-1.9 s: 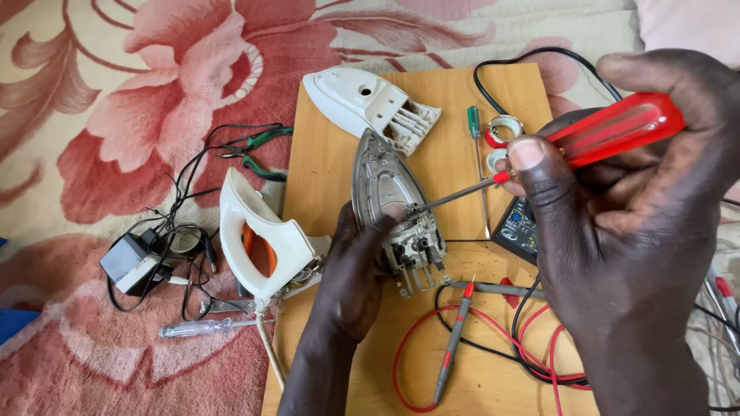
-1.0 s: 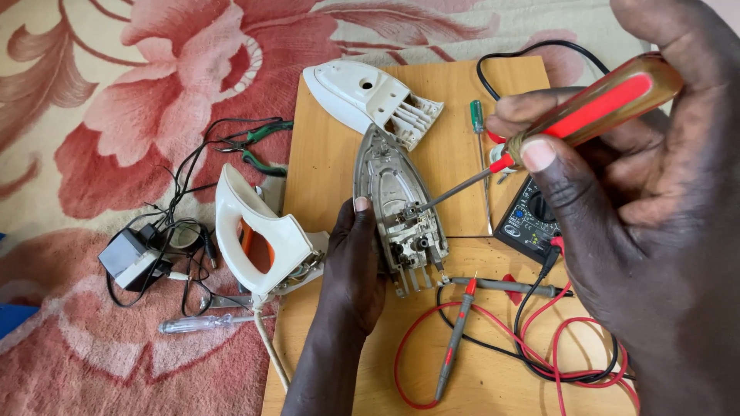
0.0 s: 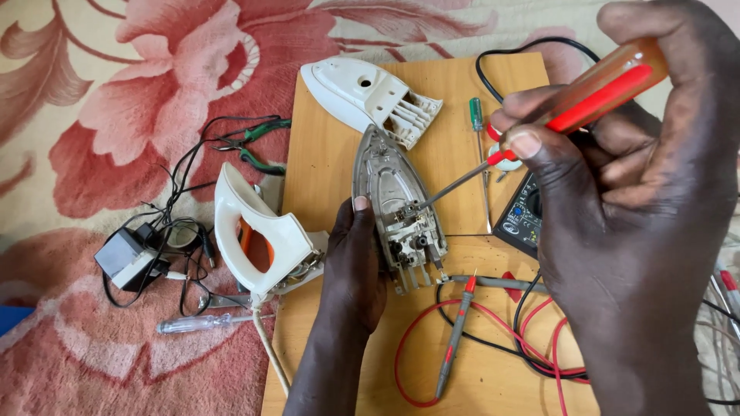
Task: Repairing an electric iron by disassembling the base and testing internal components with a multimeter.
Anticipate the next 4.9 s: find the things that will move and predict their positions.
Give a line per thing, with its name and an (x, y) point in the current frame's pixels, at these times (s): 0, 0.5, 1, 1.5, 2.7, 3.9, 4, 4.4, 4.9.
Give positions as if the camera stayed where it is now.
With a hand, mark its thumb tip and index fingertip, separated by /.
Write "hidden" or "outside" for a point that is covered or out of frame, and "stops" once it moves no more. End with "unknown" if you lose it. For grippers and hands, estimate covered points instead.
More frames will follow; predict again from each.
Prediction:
metal iron soleplate: (398, 206) (400, 206) (399, 208) (398, 209) (404, 205) (401, 210) (401, 210) (405, 211) (408, 217)
large red-handled screwdriver: (541, 128) (553, 139) (539, 138) hidden (605, 210) (460, 234) (459, 233) (464, 278) (464, 278)
left hand: (359, 199)/(380, 214) (362, 200)/(375, 226) (362, 200)/(385, 209) (361, 204)/(373, 229) (365, 197)/(393, 200) (362, 206)/(376, 211) (361, 205)/(377, 209) (367, 205)/(376, 220) (362, 220)/(361, 236)
right hand: (500, 121)/(594, 30) (563, 119)/(656, 36) (648, 112)/(711, 36) (561, 133)/(574, 80) (621, 127)/(683, 38) (461, 254)/(460, 200) (464, 255)/(461, 203) (478, 231)/(474, 217) (451, 226)/(453, 202)

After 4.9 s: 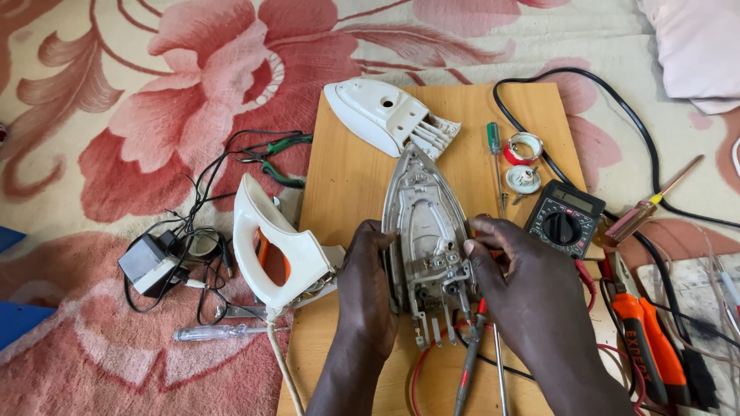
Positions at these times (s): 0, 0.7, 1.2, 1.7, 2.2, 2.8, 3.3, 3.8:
metal iron soleplate: (429, 236) (435, 257) (437, 260) (438, 263) (441, 270) (443, 275) stops
small metal screw: (504, 201) hidden hidden (515, 171) (451, 198) hidden hidden hidden
left hand: (384, 237)/(382, 253) (388, 238)/(381, 256) (389, 239)/(385, 258) (396, 243)/(377, 264) (403, 247)/(388, 265) (404, 248)/(393, 266) (404, 248)/(393, 266) (403, 247)/(399, 267)
right hand: (471, 247)/(472, 223) (508, 217)/(508, 185) (510, 212)/(505, 205) (527, 176)/(522, 169) (462, 198)/(452, 191) (460, 200)/(445, 193) (457, 207)/(448, 198) (462, 203)/(445, 198)

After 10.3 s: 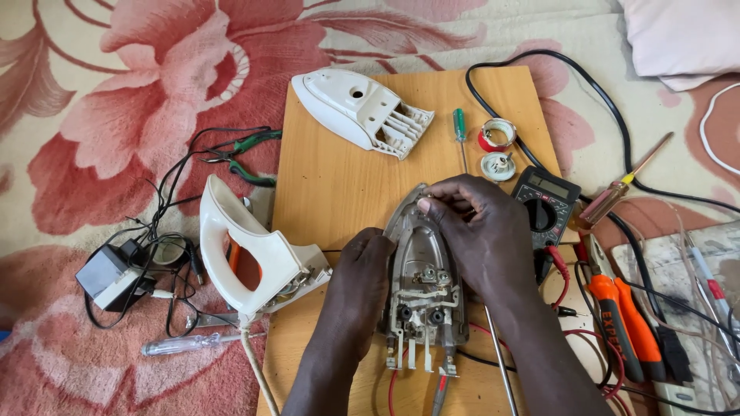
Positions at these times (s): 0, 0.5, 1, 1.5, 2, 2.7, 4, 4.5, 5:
metal iron soleplate: (424, 272) (425, 271) (425, 270) (423, 270) (424, 269) (427, 269) (424, 259) (425, 257) (427, 251)
left hand: (388, 246)/(382, 264) (388, 245)/(380, 262) (385, 243)/(379, 263) (385, 245)/(381, 263) (388, 243)/(386, 264) (386, 247)/(371, 269) (381, 238)/(405, 222) (386, 237)/(393, 214) (388, 239)/(395, 219)
right hand: (420, 204)/(425, 197) (435, 194)/(421, 191) (429, 198)/(419, 188) (440, 198)/(415, 189) (417, 211)/(421, 165) (441, 195)/(433, 185) (490, 345)/(484, 321) (492, 344)/(483, 320) (495, 312)/(510, 267)

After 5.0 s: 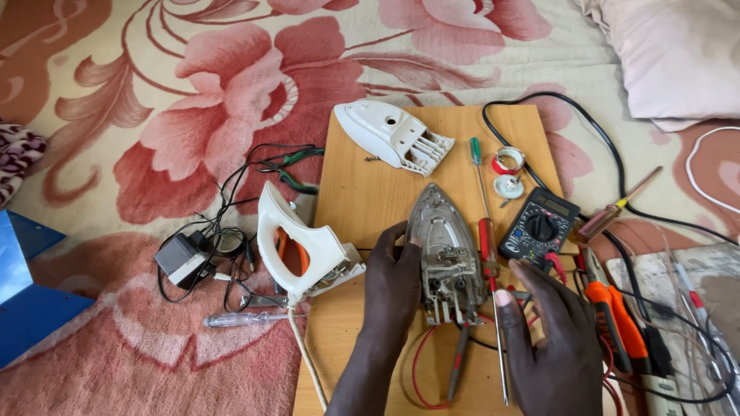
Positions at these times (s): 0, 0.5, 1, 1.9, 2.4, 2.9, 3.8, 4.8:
left hand: (414, 238)/(419, 224) (411, 242)/(408, 223) (415, 253)/(423, 254) (409, 269)/(408, 243) (407, 280)/(410, 246) (407, 279)/(417, 255) (406, 280)/(420, 257) (410, 285)/(425, 262)
right hand: (502, 299)/(515, 264) (581, 263)/(592, 239) (570, 298)/(567, 279) (547, 310)/(554, 287) (536, 324)/(544, 300) (556, 325)/(559, 302) outside outside

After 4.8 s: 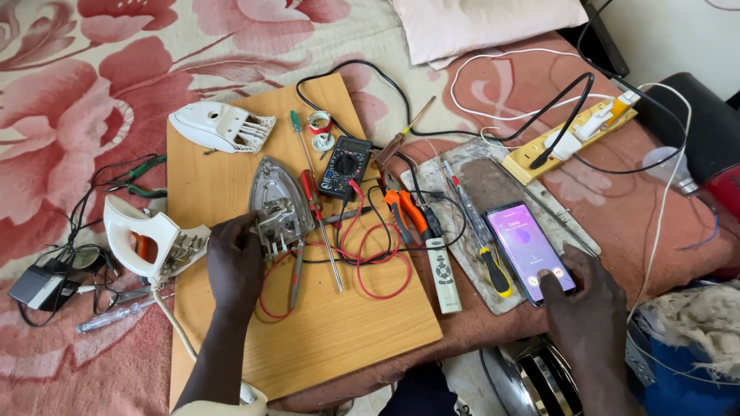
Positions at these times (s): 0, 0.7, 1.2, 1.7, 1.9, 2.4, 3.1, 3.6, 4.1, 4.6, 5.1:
metal iron soleplate: (279, 206) (280, 204) (277, 211) (274, 210) (276, 210) (276, 209) (275, 207) (277, 205) (245, 245) (255, 246) (267, 241)
left hand: (249, 234)/(260, 214) (250, 234)/(258, 215) (245, 237)/(238, 208) (242, 236)/(238, 209) (242, 237)/(238, 211) (241, 233)/(226, 204) (242, 227)/(221, 206) (247, 231)/(234, 205) (207, 249)/(220, 243) (216, 245)/(229, 233) (231, 243)/(235, 234)
right hand: (546, 275)/(563, 250) (519, 260)/(517, 239) (321, 222)/(329, 205) (548, 263)/(587, 253) (545, 270)/(608, 260) (466, 236)/(487, 218) (312, 241)/(328, 207) (315, 234)/(315, 204) (322, 244)/(317, 222) (326, 248)/(322, 227) (305, 240)/(301, 222)

